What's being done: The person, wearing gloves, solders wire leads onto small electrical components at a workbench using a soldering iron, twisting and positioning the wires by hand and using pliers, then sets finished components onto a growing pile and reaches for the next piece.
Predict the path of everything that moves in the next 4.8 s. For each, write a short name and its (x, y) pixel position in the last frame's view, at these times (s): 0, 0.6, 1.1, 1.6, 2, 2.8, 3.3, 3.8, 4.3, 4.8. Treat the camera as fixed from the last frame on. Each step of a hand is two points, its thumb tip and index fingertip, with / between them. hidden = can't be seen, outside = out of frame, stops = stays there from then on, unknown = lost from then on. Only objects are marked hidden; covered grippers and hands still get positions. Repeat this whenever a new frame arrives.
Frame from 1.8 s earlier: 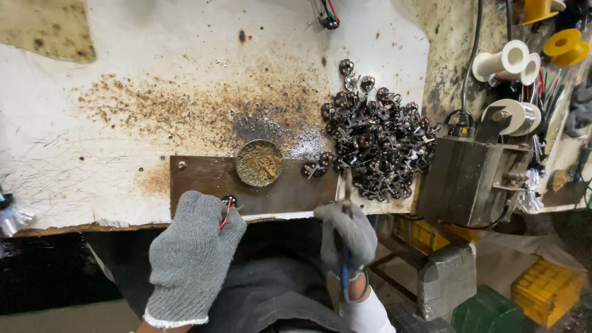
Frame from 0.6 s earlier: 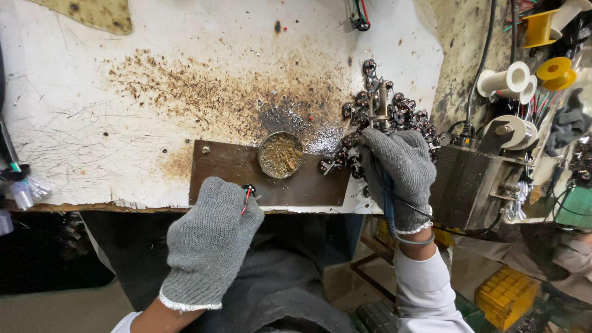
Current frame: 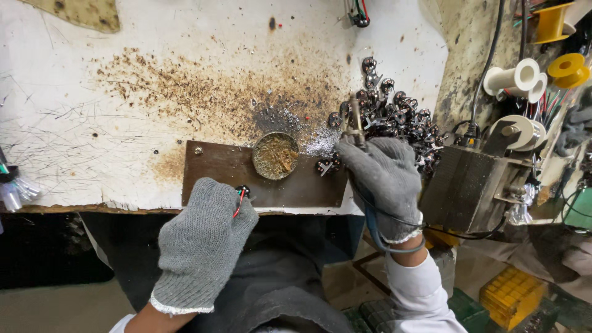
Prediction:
blue-handled soldering iron: (364, 171) (362, 160) (370, 169) (375, 214) (338, 215) (273, 228) (304, 222) (316, 225) (299, 204) (301, 206)
black cable with colored leads and round component: (238, 205) (240, 203) (235, 191) (229, 202) (225, 205) (219, 204) (235, 210) (234, 206) (232, 200) (219, 212)
small round black component: (325, 166) (325, 166) (325, 166) (325, 166) (323, 179) (249, 202) (277, 199) (302, 197) hidden hidden
left hand: (247, 207)/(233, 205) (248, 203)/(236, 203) (245, 188)/(231, 189) (241, 198)/(224, 202) (239, 204)/(222, 207) (233, 198)/(220, 197) (248, 205)/(236, 204) (247, 203)/(234, 202) (245, 197)/(230, 198) (243, 187)/(224, 181)
right hand: (352, 163)/(345, 144) (358, 159)/(346, 142) (347, 168)/(374, 129) (354, 190)/(366, 178) (322, 190)/(331, 184) (269, 212)/(268, 200) (282, 206)/(290, 198) (299, 197)/(310, 191) (289, 202)/(283, 188) (290, 211)/(290, 199)

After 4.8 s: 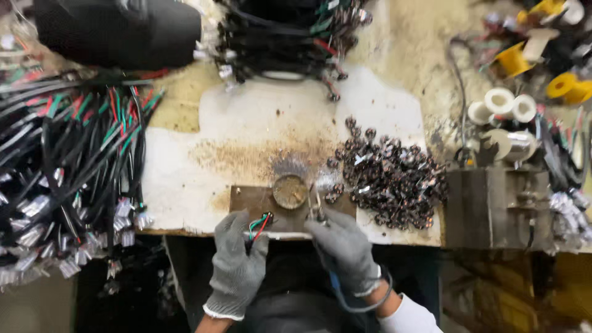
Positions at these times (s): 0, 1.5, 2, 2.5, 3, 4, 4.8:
blue-handled soldering iron: (324, 240) (352, 239) (392, 255) (344, 254) (350, 245) (362, 234) (347, 250)
black cable with red and green leads: hidden (176, 174) (290, 255) (305, 251) (303, 266) (310, 267) (300, 260)
left hand: (268, 217)/(255, 213) (183, 190)/(178, 173) (287, 263)/(288, 263) (302, 257)/(306, 256) (294, 260)/(294, 251) (307, 263)/(308, 264) (296, 245)/(304, 252)
right hand: (316, 247)/(312, 234) (334, 222)/(340, 204) (371, 239)/(384, 231) (317, 255)/(335, 232) (318, 258)/(335, 221) (330, 230)/(349, 203) (314, 252)/(332, 220)

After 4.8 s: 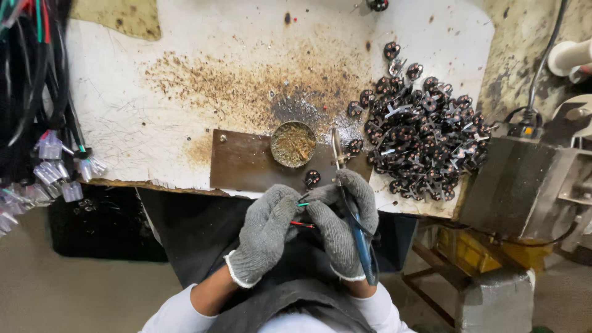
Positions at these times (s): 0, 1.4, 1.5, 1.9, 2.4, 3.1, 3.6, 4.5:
blue-handled soldering iron: (352, 211) (356, 221) (357, 222) (356, 226) (361, 215) (336, 213) (358, 222) (358, 247)
black cable with red and green leads: (296, 215) (310, 210) (295, 223) (288, 225) (301, 220) (247, 196) (276, 207) (288, 205)
small round black component: (313, 177) (313, 177) (313, 177) (313, 177) (313, 177) (310, 180) (294, 180) (294, 182)
left hand: (293, 197)/(301, 204) (304, 218)/(299, 210) (282, 212)/(288, 204) (291, 229)/(288, 213) (304, 216)/(303, 204) (269, 183)/(264, 179) (290, 199)/(288, 191) (292, 205)/(286, 195)
right hand: (314, 208)/(339, 174) (316, 218)/(339, 192) (316, 225)/(337, 193) (315, 228)/(343, 196) (322, 210)/(347, 185) (313, 194)/(324, 186) (341, 214)/(352, 198) (335, 243)/(337, 224)

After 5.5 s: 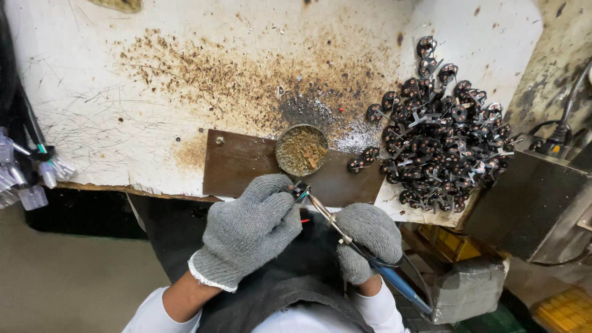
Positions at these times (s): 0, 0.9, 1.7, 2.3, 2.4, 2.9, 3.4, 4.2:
blue-handled soldering iron: (365, 253) (372, 250) (354, 256) (405, 230) (465, 274) (387, 236) (343, 232) (402, 232)
black cable with red and green leads: (297, 204) (298, 205) (299, 201) (298, 196) (300, 195) (300, 196) (301, 196) (283, 214)
left hand: (296, 210)/(290, 201) (296, 212)/(285, 211) (301, 215)/(285, 212) (299, 207)/(289, 204) (300, 209)/(288, 206) (301, 204)/(290, 203) (301, 210)/(288, 209) (303, 226)/(293, 196)
right hand: (337, 237)/(338, 222) (343, 234)/(342, 222) (335, 243)/(339, 222) (371, 205)/(377, 208) (460, 279)/(458, 259) (379, 211)/(399, 200) (339, 215)/(339, 199) (362, 207)/(371, 208)

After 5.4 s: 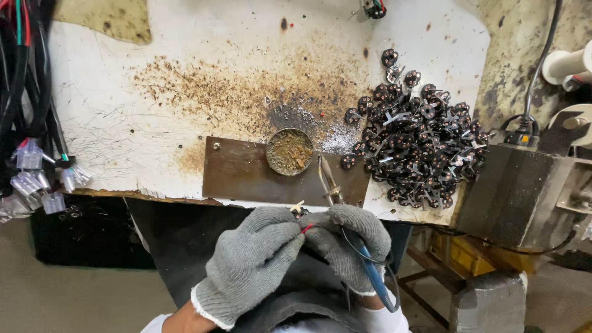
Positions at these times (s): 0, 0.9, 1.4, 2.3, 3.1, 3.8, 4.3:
blue-handled soldering iron: (352, 236) (319, 234) (326, 232) (308, 229) (320, 230) (340, 254) (349, 256)
black cable with red and green leads: (302, 230) (261, 224) (276, 200) (274, 204) (273, 212) (279, 214) (282, 207)
small round black component: (299, 213) (299, 222) (310, 211) (289, 208) (286, 199) stops
left hand: (301, 241)/(298, 227) (283, 211)/(274, 206) (292, 191)/(281, 191) (277, 210)/(278, 210) (284, 208)/(274, 201) (285, 213)/(276, 208) (290, 213)/(280, 202)
right hand: (314, 235)/(336, 211) (290, 228)/(317, 225) (291, 214)/(310, 213) (282, 216)/(298, 212) (301, 210)/(310, 201) (310, 257)/(319, 230) (321, 254)/(329, 229)

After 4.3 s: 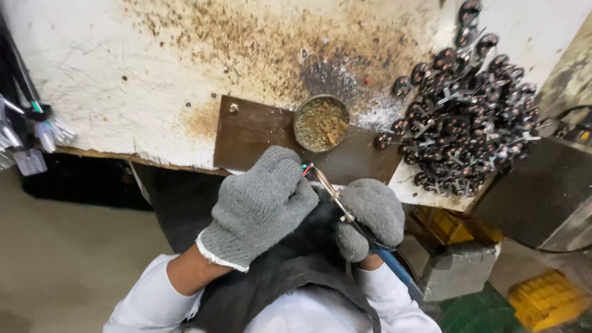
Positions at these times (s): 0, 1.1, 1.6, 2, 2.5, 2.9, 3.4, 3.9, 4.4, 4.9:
blue-handled soldering iron: (364, 233) (362, 239) (370, 228) (381, 219) (416, 201) (400, 180) (358, 194) (373, 186) (350, 186) (336, 161)
black cable with red and green leads: (301, 179) (300, 182) (298, 181) (298, 179) (302, 175) (307, 171) (269, 164) (294, 164) (285, 170) (257, 141)
small round black component: (308, 169) (307, 170) (307, 166) (307, 163) (312, 163) (313, 163) (277, 149) (298, 160) (298, 157) (281, 124)
small round black component: (383, 141) (383, 141) (383, 141) (383, 141) (383, 141) (388, 140) (336, 160) hidden hidden hidden
left hand: (308, 185)/(300, 173) (307, 184)/(299, 175) (306, 179)/(296, 173) (309, 175)/(299, 169) (312, 168)/(300, 167) (312, 173)/(303, 171) (280, 162)/(266, 160) (296, 170)/(287, 172) (296, 162)/(284, 163) (256, 139)/(246, 110)
right hand: (334, 229)/(344, 201) (342, 241)/(348, 210) (329, 238)/(337, 214) (345, 203)/(345, 190) (412, 168)/(432, 148) (389, 153)/(407, 147) (359, 159)/(361, 149) (361, 158)/(363, 145) (344, 166)/(351, 152) (313, 159)/(325, 143)

